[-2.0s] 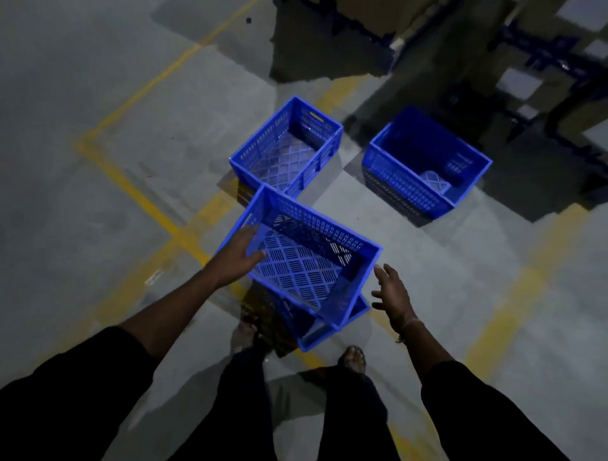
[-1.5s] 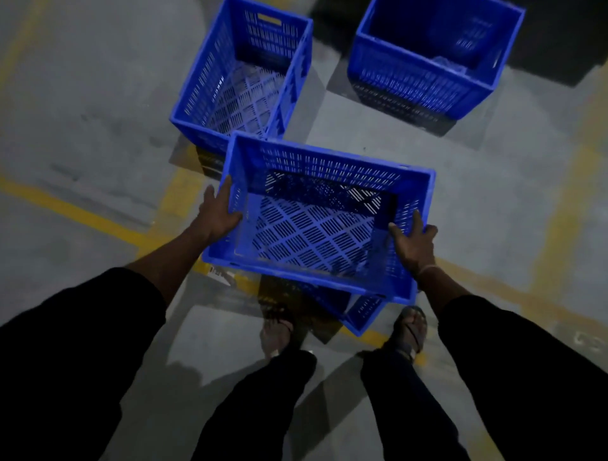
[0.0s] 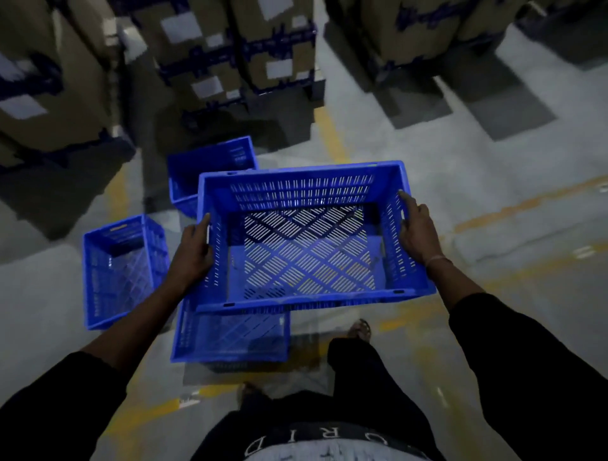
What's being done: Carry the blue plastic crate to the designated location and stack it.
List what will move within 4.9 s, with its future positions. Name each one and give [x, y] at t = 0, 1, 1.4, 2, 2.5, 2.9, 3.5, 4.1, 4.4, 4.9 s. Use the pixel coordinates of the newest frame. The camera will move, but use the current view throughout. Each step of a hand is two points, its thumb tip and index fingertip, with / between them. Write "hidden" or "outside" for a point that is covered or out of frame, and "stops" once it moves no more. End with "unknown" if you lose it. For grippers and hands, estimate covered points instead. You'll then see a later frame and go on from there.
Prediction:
blue plastic crate: [309, 240] [509, 118] [558, 68] outside outside outside outside outside outside outside
left hand: [207, 250]/[205, 218] [428, 82]/[450, 57] [491, 24]/[514, 3] outside outside outside outside outside outside outside
right hand: [406, 224]/[403, 194] [606, 160]/outside outside outside outside outside outside outside outside outside

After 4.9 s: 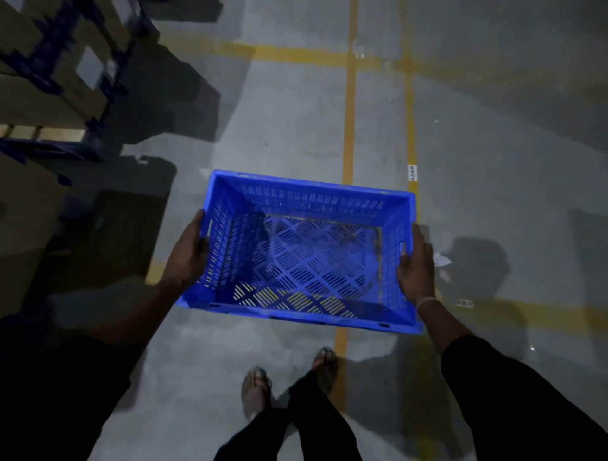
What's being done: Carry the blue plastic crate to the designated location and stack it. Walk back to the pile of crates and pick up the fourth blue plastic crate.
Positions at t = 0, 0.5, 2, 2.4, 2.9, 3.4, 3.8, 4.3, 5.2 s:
blue plastic crate: [306, 253] [313, 222] [300, 238] [300, 238] [300, 238] [300, 238] [300, 238] hidden hidden
left hand: [212, 240]/[208, 209] [227, 215]/[224, 188] [214, 247]/[191, 208] [55, 364]/[26, 304] outside unknown
right hand: [407, 256]/[415, 225] [400, 223]/[407, 195] [321, 237]/[355, 204] [249, 215]/[286, 165] [119, 314]/[129, 239] outside unknown

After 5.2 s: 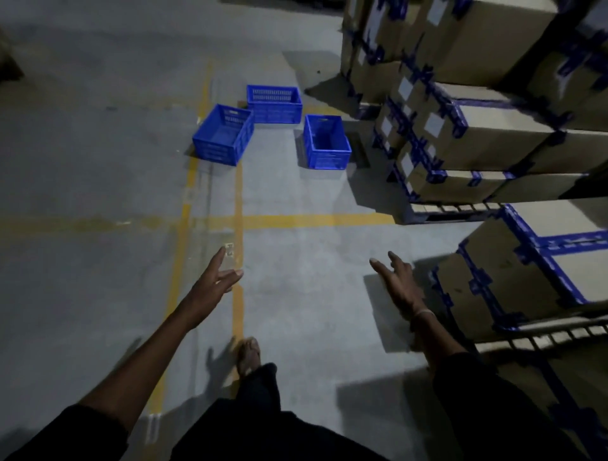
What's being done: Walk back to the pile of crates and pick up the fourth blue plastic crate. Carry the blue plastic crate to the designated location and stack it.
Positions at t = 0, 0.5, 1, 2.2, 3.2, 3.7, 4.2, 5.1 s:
blue plastic crate: [326, 142] [326, 142] [326, 142] [326, 142] [326, 142] [326, 142] [325, 138] [330, 71]
left hand: [240, 271]/[227, 245] [236, 139]/[227, 132] [254, 79]/[245, 79] [291, 39]/[294, 39] [315, 84]/[322, 85] [322, 116]/[327, 115] [321, 116]/[328, 117] [335, 44]/[348, 45]
right hand: [373, 258]/[388, 250] [331, 159]/[347, 168] [325, 97]/[339, 110] [324, 52]/[336, 75] [330, 98]/[333, 113] [327, 140]/[334, 148] [329, 143]/[336, 149] [318, 78]/[328, 80]

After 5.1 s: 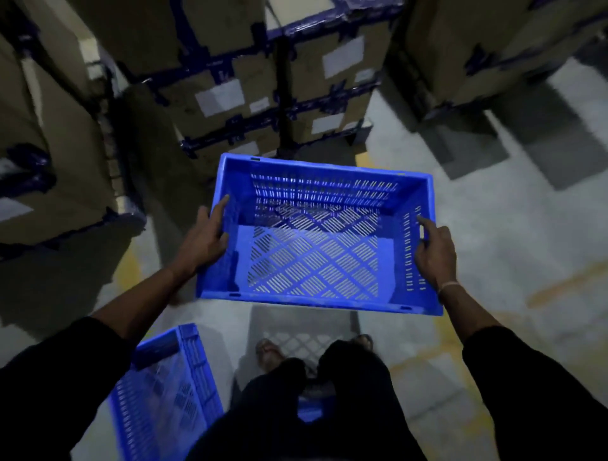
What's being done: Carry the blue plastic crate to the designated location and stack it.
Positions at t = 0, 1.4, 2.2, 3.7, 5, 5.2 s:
blue plastic crate: [321, 236] outside outside outside outside outside
left hand: [227, 235]/[225, 197] outside outside outside outside outside
right hand: [424, 244]/[420, 222] outside outside outside outside outside

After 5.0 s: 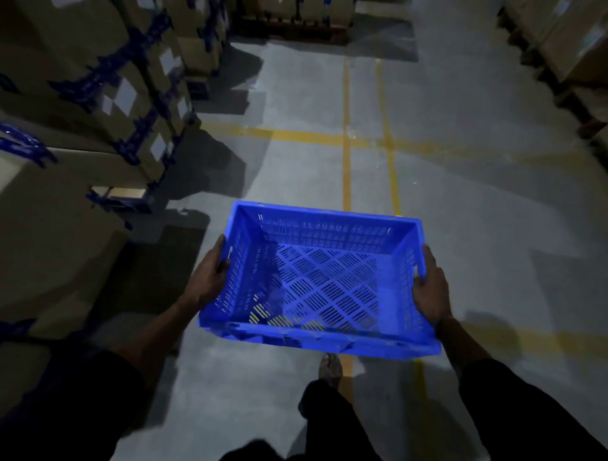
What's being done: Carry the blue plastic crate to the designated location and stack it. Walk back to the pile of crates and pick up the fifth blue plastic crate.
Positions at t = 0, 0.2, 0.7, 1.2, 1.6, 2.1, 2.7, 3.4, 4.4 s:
blue plastic crate: [321, 281] [325, 251] [325, 223] stops
left hand: [235, 263]/[236, 236] [250, 235]/[244, 212] [259, 206]/[252, 190] [256, 224]/[247, 205] [269, 223]/[252, 196] [273, 232]/[255, 204] [245, 241]/[212, 208] [172, 385]/[89, 395] unknown
right hand: [420, 282]/[426, 250] [410, 252]/[414, 226] [400, 222]/[405, 201] [399, 241]/[406, 213] [387, 233]/[406, 212] [375, 241]/[397, 222] [319, 210]/[339, 187] [229, 251]/[230, 220] outside

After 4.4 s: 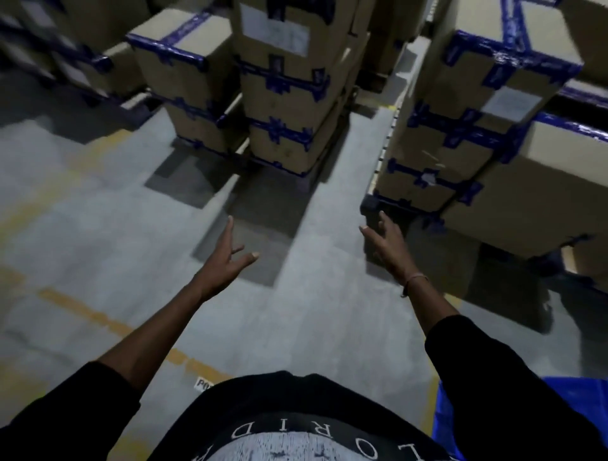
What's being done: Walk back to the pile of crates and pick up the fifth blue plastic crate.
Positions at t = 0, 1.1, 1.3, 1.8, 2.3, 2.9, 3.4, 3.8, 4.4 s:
left hand: [260, 251]/[231, 214] outside outside outside outside outside outside outside outside
right hand: [361, 224]/[379, 212] [57, 107]/[83, 107] [0, 104]/[29, 104] outside outside outside outside outside outside

